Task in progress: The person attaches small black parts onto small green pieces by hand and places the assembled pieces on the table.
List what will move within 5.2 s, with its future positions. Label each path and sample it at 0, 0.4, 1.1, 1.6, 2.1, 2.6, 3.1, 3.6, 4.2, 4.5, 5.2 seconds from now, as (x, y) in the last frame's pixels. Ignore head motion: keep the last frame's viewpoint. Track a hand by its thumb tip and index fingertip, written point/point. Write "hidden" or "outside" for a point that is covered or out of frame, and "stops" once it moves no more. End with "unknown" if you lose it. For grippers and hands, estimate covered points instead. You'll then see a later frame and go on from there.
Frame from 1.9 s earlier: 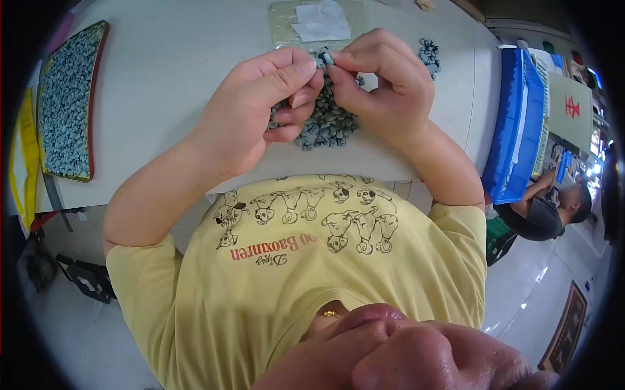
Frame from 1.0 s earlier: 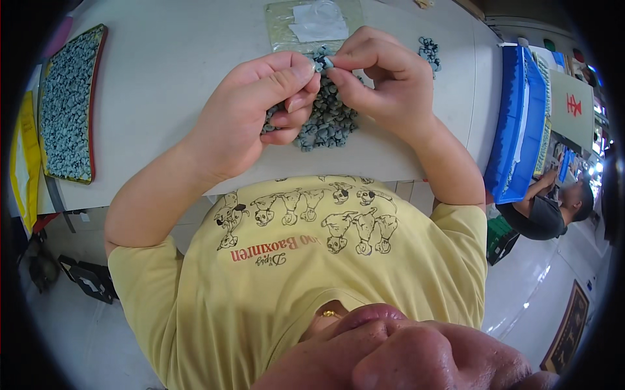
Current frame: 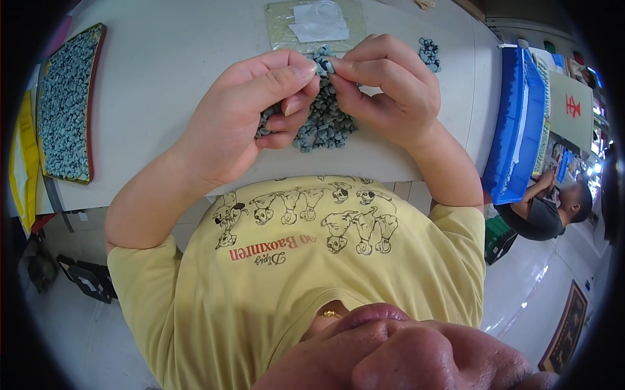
small green piece with black part: (325, 66) (321, 65) (330, 64) (339, 64) (329, 66) (322, 59) (319, 62) (319, 64) (319, 58) (319, 58) (325, 58)
left hand: (306, 60)/(306, 89) (300, 57)/(301, 85) (305, 61)/(311, 83) (307, 57)/(316, 76) (312, 64)/(316, 88) (305, 55)/(308, 81) (305, 59)/(306, 83) (298, 59)/(297, 84) (299, 57)/(301, 79) (302, 59)/(306, 79) (310, 60)/(308, 83)
right hand: (338, 74)/(341, 66) (335, 72)/(334, 64) (333, 67)/(341, 60) (338, 67)/(351, 61) (336, 82)/(340, 70) (333, 67)/(328, 53) (324, 67)/(327, 56) (324, 68)/(323, 57) (326, 66)/(319, 51) (322, 67)/(319, 50) (331, 64)/(332, 51)

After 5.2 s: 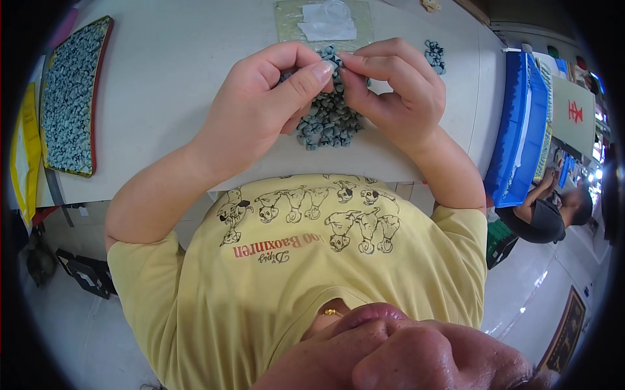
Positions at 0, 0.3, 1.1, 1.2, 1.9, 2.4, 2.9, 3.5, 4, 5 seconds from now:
small green piece with black part: (336, 61) (326, 56) (421, 50) (421, 50) hidden hidden hidden hidden hidden hidden
handful of small green pieces: hidden hidden (277, 76) (300, 80) (306, 120) hidden hidden hidden hidden hidden
left hand: (327, 66)/(323, 87) (313, 63)/(312, 81) (311, 31)/(327, 30) (335, 38)/(352, 42) (337, 105)/(356, 84) (137, 183)/(181, 167) (77, 305)/(129, 258) unknown
right hand: (345, 69)/(347, 58) (341, 64)/(338, 52) (448, 55)/(444, 47) (456, 66)/(451, 57) (442, 100)/(435, 90) (440, 76)/(436, 39) (521, 102)/(544, 72) unknown

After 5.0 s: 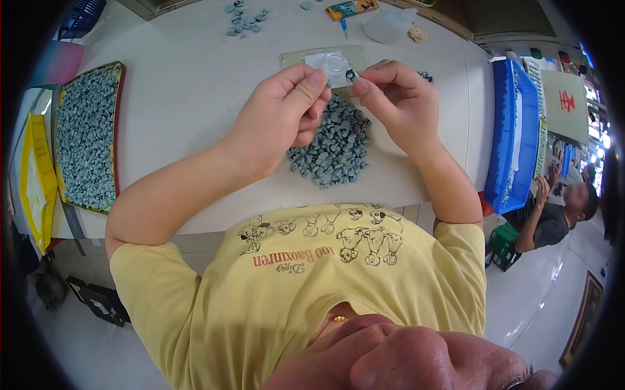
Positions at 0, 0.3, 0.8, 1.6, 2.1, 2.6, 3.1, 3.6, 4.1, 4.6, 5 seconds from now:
small green piece with black part: (352, 75) (350, 78) (348, 92) hidden hidden hidden hidden hidden hidden hidden hidden
small green piece with black part: hidden hidden hidden hidden (361, 95) (352, 87) (346, 65) (363, 64) (341, 90) (336, 96) (339, 83)
left hand: (323, 74)/(327, 95) (329, 73)/(334, 100) (338, 81)/(337, 106) (336, 95)/(344, 94) (348, 86)/(352, 107) (341, 93)/(349, 103) (334, 96)/(350, 103) (336, 81)/(340, 97) (324, 73)/(328, 109) (329, 78)/(328, 116) (331, 80)/(338, 108)
right hand: (357, 89)/(361, 81) (357, 89)/(364, 81) (353, 97)/(360, 95) (424, 73)/(422, 60) (372, 97)/(369, 81) (366, 92)/(364, 82) (370, 85)/(358, 68) (370, 73)/(368, 66) (352, 98)/(355, 90) (343, 106)/(345, 100) (353, 94)/(349, 78)

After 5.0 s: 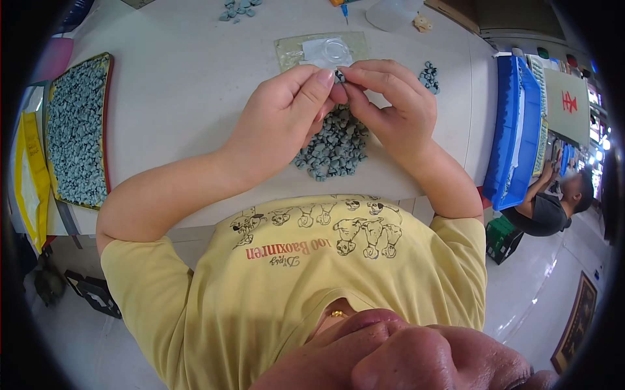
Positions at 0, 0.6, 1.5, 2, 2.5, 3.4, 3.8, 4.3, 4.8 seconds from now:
small green piece with black part: hidden hidden (345, 80) (353, 58) (341, 55) (340, 94) (345, 88) hidden hidden
left hand: (330, 73)/(337, 104) (330, 87)/(347, 98) (331, 81)/(344, 81) (325, 83)/(334, 82) (321, 75)/(320, 102) (329, 84)/(330, 109) (337, 91)/(333, 109) (334, 113)/(346, 102) (341, 89)/(350, 100)
right hand: (353, 88)/(351, 71) (433, 62)/(432, 51) (359, 89)/(356, 74) (368, 72)/(367, 62) (362, 73)/(355, 59) (347, 99)/(351, 93) (364, 92)/(361, 81) (438, 72)/(442, 61) (376, 94)/(373, 74)

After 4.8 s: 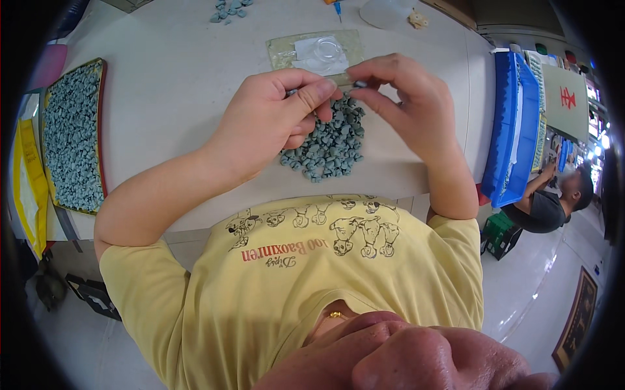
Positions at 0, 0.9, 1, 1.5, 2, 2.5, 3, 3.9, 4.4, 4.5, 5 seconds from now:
small green piece with black part: (359, 85) (340, 55) (332, 55) (338, 55) (333, 73) (321, 86) (317, 94) hidden hidden hidden hidden
left hand: (326, 87)/(337, 98) (321, 96)/(336, 97) (319, 98)/(333, 96) (315, 94)/(322, 83) (303, 73)/(308, 87) (301, 73)/(300, 103) (304, 83)/(305, 107) (296, 74)/(285, 113) (281, 76)/(286, 93) (278, 82)/(292, 82) (307, 111)/(326, 98)
right hand: (364, 90)/(360, 70) (359, 66)/(358, 56) (354, 71)/(349, 59) (347, 70)/(351, 59) (341, 83)/(346, 76) (334, 93)/(338, 90) (319, 100)/(331, 103) (390, 64)/(386, 55) (411, 89)/(406, 75) stops

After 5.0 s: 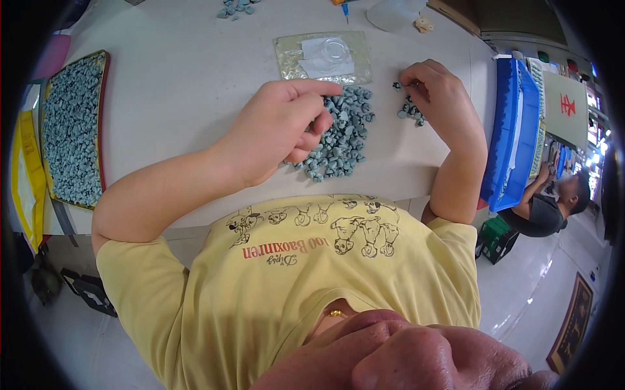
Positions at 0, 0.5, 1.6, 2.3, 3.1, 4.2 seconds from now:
small green piece with black part: hidden (383, 75) (353, 85) (352, 85) (343, 56) (350, 76)
left hand: (320, 106)/(337, 95) (336, 94)/(344, 115) (339, 127)/(342, 143) (340, 90)/(351, 103) (329, 108)/(344, 103) (333, 84)/(342, 90)
right hand: (414, 88)/(409, 78) (392, 80)/(381, 67) (368, 92)/(364, 80) (363, 95)/(364, 83) (365, 79)/(357, 63) (364, 85)/(366, 78)

